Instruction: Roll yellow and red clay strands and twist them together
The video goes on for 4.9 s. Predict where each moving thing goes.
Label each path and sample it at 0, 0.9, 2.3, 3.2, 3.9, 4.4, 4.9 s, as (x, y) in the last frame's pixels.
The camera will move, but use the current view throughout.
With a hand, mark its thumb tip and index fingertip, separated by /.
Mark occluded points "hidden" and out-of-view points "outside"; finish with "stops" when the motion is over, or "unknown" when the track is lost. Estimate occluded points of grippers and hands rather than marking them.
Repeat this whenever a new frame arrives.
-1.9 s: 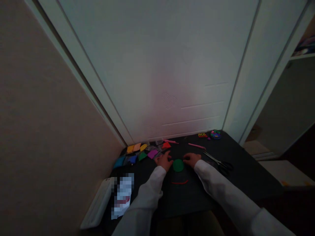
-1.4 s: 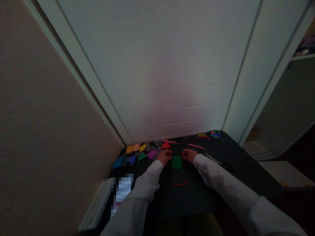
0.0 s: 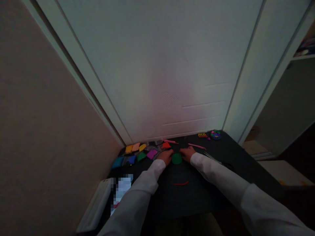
left hand: (171, 158)/(174, 155) (172, 157)/(174, 153) (111, 98)/(120, 97) (163, 180)/(164, 173) (156, 174)/(155, 168) (152, 174)/(152, 168) (152, 174)/(152, 169)
right hand: (184, 156)/(180, 154) (182, 157)/(179, 153) (216, 92)/(216, 94) (168, 177)/(170, 164) (168, 185)/(169, 168) (168, 185)/(166, 170) unknown

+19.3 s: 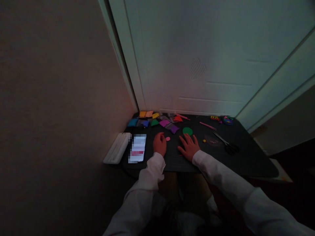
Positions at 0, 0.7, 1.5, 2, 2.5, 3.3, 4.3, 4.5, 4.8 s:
red clay strand: hidden hidden (190, 148) (192, 149) (188, 151) (184, 152) stops
right hand: (180, 147)/(181, 137) (171, 146)/(173, 135) (171, 146)/(173, 135) (172, 152)/(173, 140) (193, 134)/(196, 124) (179, 141)/(181, 132) unknown

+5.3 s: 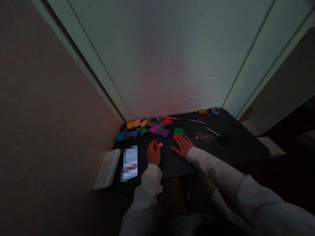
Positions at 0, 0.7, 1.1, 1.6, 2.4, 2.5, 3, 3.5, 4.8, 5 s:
right hand: (173, 148)/(174, 136) (175, 153)/(176, 140) (177, 157)/(178, 143) (179, 161)/(178, 146) unknown

